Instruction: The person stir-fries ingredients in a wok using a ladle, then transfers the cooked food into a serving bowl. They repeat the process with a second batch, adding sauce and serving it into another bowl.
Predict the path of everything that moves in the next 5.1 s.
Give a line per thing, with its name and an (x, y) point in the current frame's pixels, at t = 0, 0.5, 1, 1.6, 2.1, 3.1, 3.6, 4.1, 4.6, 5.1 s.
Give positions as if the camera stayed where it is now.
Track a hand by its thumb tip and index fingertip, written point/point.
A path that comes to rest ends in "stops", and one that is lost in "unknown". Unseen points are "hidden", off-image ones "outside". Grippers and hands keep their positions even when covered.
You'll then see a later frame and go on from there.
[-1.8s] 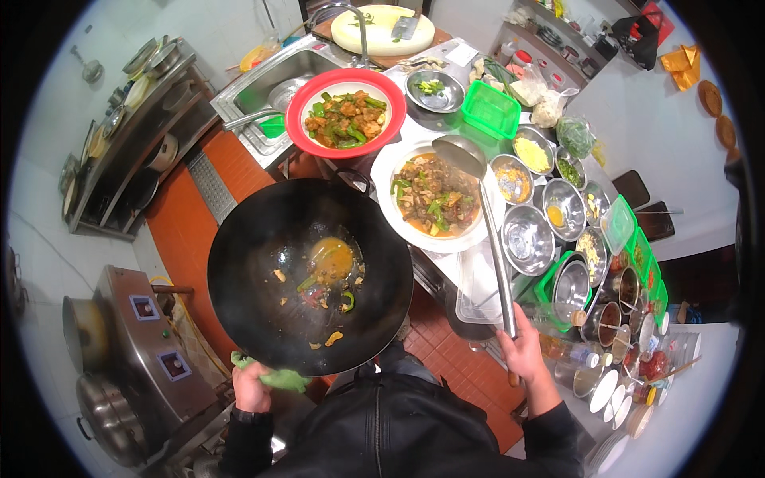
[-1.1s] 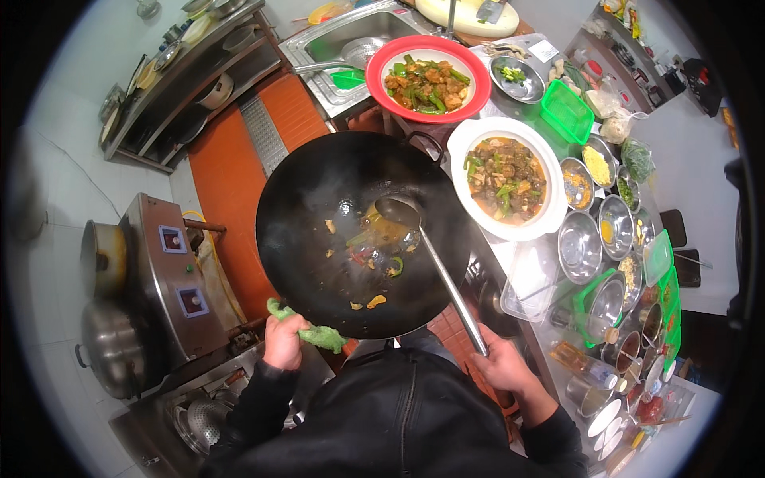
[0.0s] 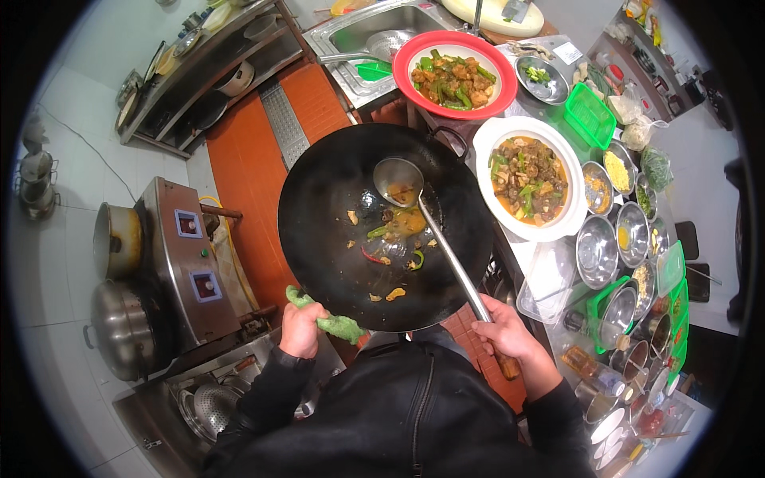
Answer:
long steel ladle: (440, 239) (435, 273) (468, 254) (407, 313) (476, 267) (545, 217) (456, 247) (446, 270) (451, 275) (439, 264)
right hand: (474, 326)/(464, 310) (497, 357)/(483, 337) (498, 351)/(492, 322) (497, 396)/(471, 381) (540, 390)/(511, 364) (541, 353)/(552, 319) (493, 338)/(489, 307) (496, 365)/(485, 336) (499, 373)/(490, 346) (480, 365)/(473, 337)

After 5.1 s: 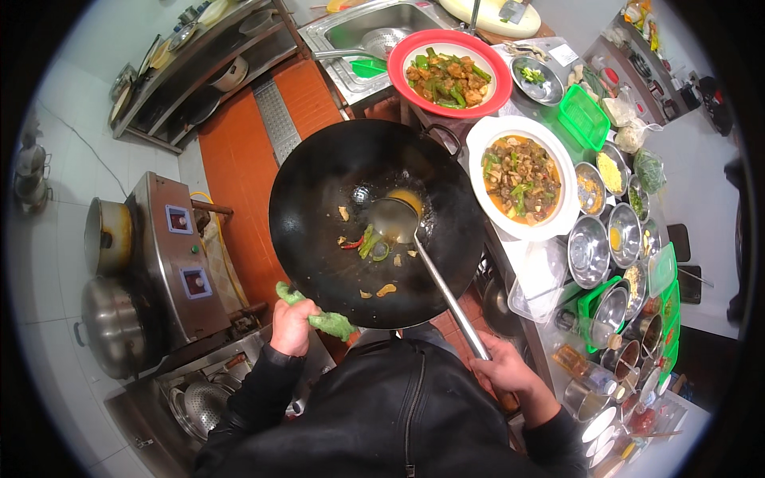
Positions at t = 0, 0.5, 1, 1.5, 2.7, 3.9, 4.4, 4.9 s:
black wok: (377, 223) (377, 220) (378, 217) (378, 214) (381, 205) (319, 245) (245, 467) outside
long steel ladle: (430, 265) (441, 284) (491, 232) (565, 200) (487, 235) (377, 250) (284, 418) outside
green cloth: (325, 320) (324, 317) (322, 313) (324, 311) (322, 302) (288, 361) outside outside
left hand: (313, 308)/(314, 304) (312, 303)/(313, 302) (310, 298)/(312, 295) (311, 295)/(310, 296) (306, 287)/(308, 281) (266, 350)/(270, 337) outside outside
right hand: (471, 367)/(464, 339) (503, 372)/(487, 350) (544, 361)/(524, 330) (560, 326)/(575, 295) (538, 359)/(516, 330) (459, 340)/(441, 300) (407, 423)/(363, 405) outside

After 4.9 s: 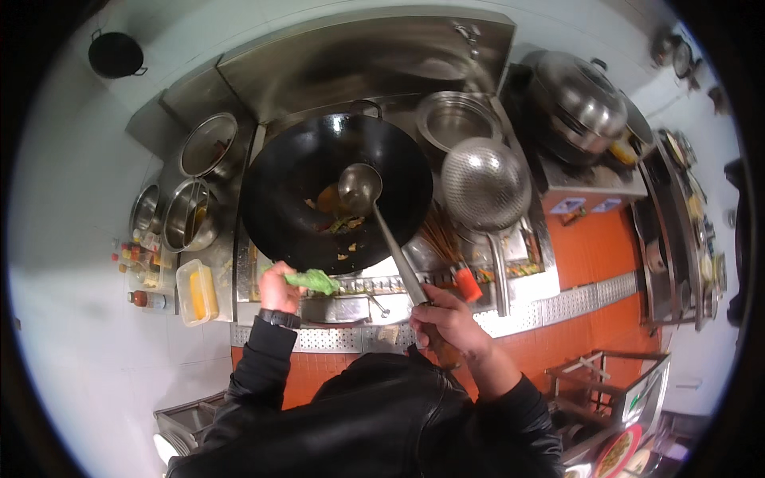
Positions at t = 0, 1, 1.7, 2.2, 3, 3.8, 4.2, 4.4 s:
long steel ladle: (390, 239) (322, 206) (493, 129) (468, 120) (475, 136) (470, 133) (464, 206) (509, 227)
green cloth: (311, 281) (328, 267) (330, 260) (341, 257) (351, 257) (354, 255) (348, 261) (344, 256)
left hand: (288, 269)/(284, 271) (317, 263)/(317, 266) (336, 283)/(321, 260) (347, 262)/(335, 256) (358, 261)/(348, 258) (368, 261)/(358, 257) (348, 262)/(338, 257) (347, 254)/(333, 248)
right hand: (415, 313)/(406, 298) (351, 284)/(341, 295) (504, 166)/(507, 167) (511, 147)/(490, 149) (531, 223)/(528, 211) (534, 170)/(503, 170) (451, 287)/(448, 277) (475, 308)/(482, 296)

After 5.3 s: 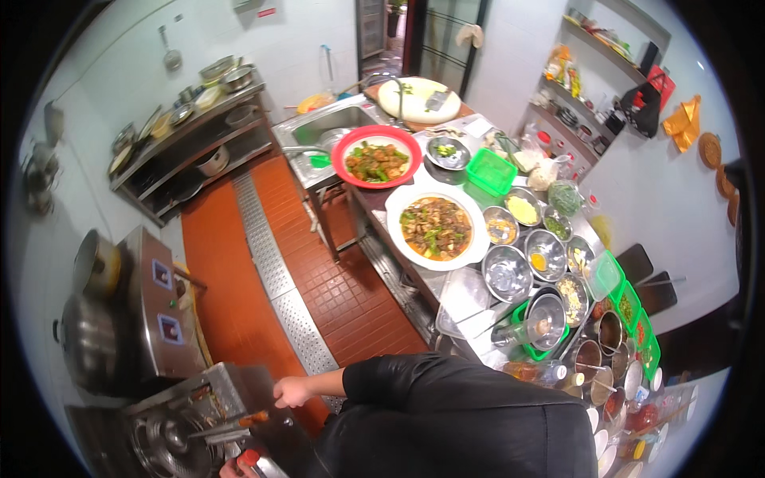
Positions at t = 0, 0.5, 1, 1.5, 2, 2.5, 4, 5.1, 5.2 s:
steel scallion bowl: (448, 153) (448, 153) (448, 153) (448, 153) (451, 155) (464, 158) (488, 220) (446, 162) (443, 157)
left hand: (241, 462)/(236, 461) (320, 345)/(315, 339) (322, 279)/(322, 274) (373, 185)/(374, 181) (384, 163)/(388, 160) (409, 134)/(414, 132) (446, 205)/(457, 203) (430, 147)/(426, 151) (429, 142)/(422, 144)
right hand: (278, 405)/(282, 403) (334, 308)/(334, 305) (384, 252)/(384, 249) (461, 186)/(459, 192) (450, 176)/(453, 190) (483, 177)/(486, 185) (499, 243)/(500, 251) (472, 231)/(470, 240) (453, 279)/(451, 284)

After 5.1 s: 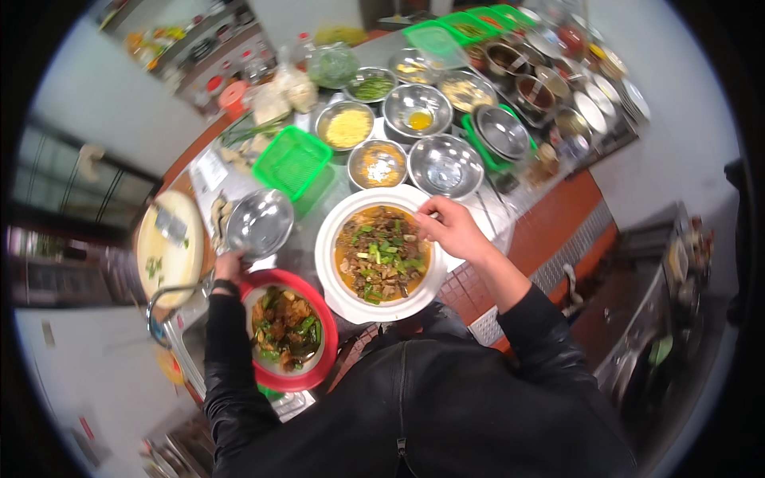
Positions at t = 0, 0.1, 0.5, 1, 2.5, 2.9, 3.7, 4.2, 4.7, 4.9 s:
steel scallion bowl: (259, 223) (248, 225) (265, 241) stops
bamboo wok brush with red handle: hidden (601, 403) (601, 403) (601, 403) (654, 369) (658, 372) (650, 395) (657, 388) (658, 380) (652, 377)
left hand: (241, 246)/(245, 251) (230, 245)/(232, 255) (255, 207)/(239, 185) (583, 295)/(590, 270) (586, 242)/(581, 239) (551, 218)/(552, 215) (565, 228)/(566, 223) (568, 236)/(565, 232) (570, 228)/(570, 227) (603, 254)/(598, 251)
right hand: (417, 218)/(420, 219) (467, 246)/(469, 247) (529, 333)/(524, 334) (601, 386)/(596, 384) (639, 378)/(642, 381) (643, 379)/(645, 382) (634, 400)/(637, 404) (640, 392)/(641, 396) (640, 386)/(641, 389) (635, 394)/(634, 394)

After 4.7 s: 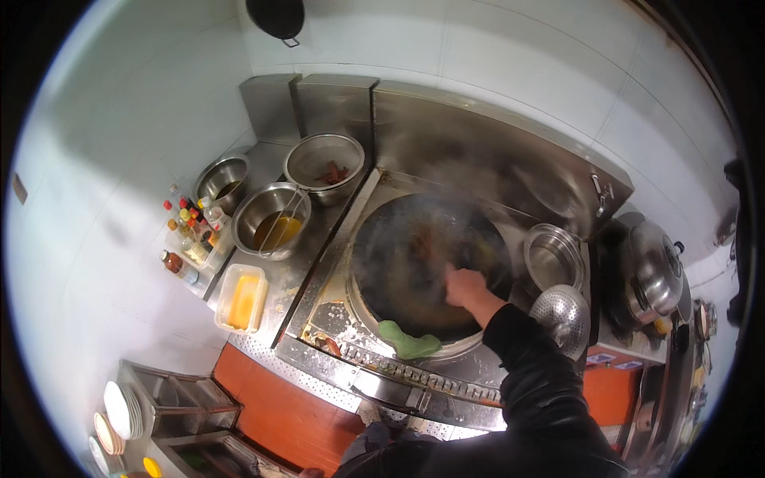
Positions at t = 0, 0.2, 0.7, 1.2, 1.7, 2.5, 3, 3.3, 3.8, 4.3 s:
black wok: (430, 269) (430, 269) (430, 269) (432, 259) (428, 265) (471, 258) (466, 269) (424, 265) (434, 272) (434, 271)
long steel ladle: (536, 376) (536, 376) (536, 376) (536, 376) (531, 374) (503, 295) (502, 297) (559, 252) (600, 283) (553, 276)
green cloth: (408, 342) (408, 342) (418, 343) (411, 327) (399, 329) (416, 297) (392, 335) (376, 325) (396, 334) (413, 343)
bamboo wok brush with red handle: (435, 258) (450, 315) (518, 335) (507, 381) stops
left hand: (321, 471)/(318, 467) (321, 437)/(319, 435) (398, 310)/(407, 323) (398, 296)/(406, 305) (373, 305)/(373, 305) (405, 302)/(397, 295) (386, 331)/(382, 315) (358, 307)/(355, 308) (378, 311)/(363, 307) (408, 345)/(403, 333)
right hand: (454, 292)/(454, 277) (482, 327)/(476, 315) (493, 385)/(523, 355) (502, 411)/(512, 404) (524, 448)/(532, 442) (519, 391)/(528, 368) (513, 398)/(524, 379) (564, 355)/(568, 347) (591, 350)/(595, 352) (572, 288)/(578, 296)

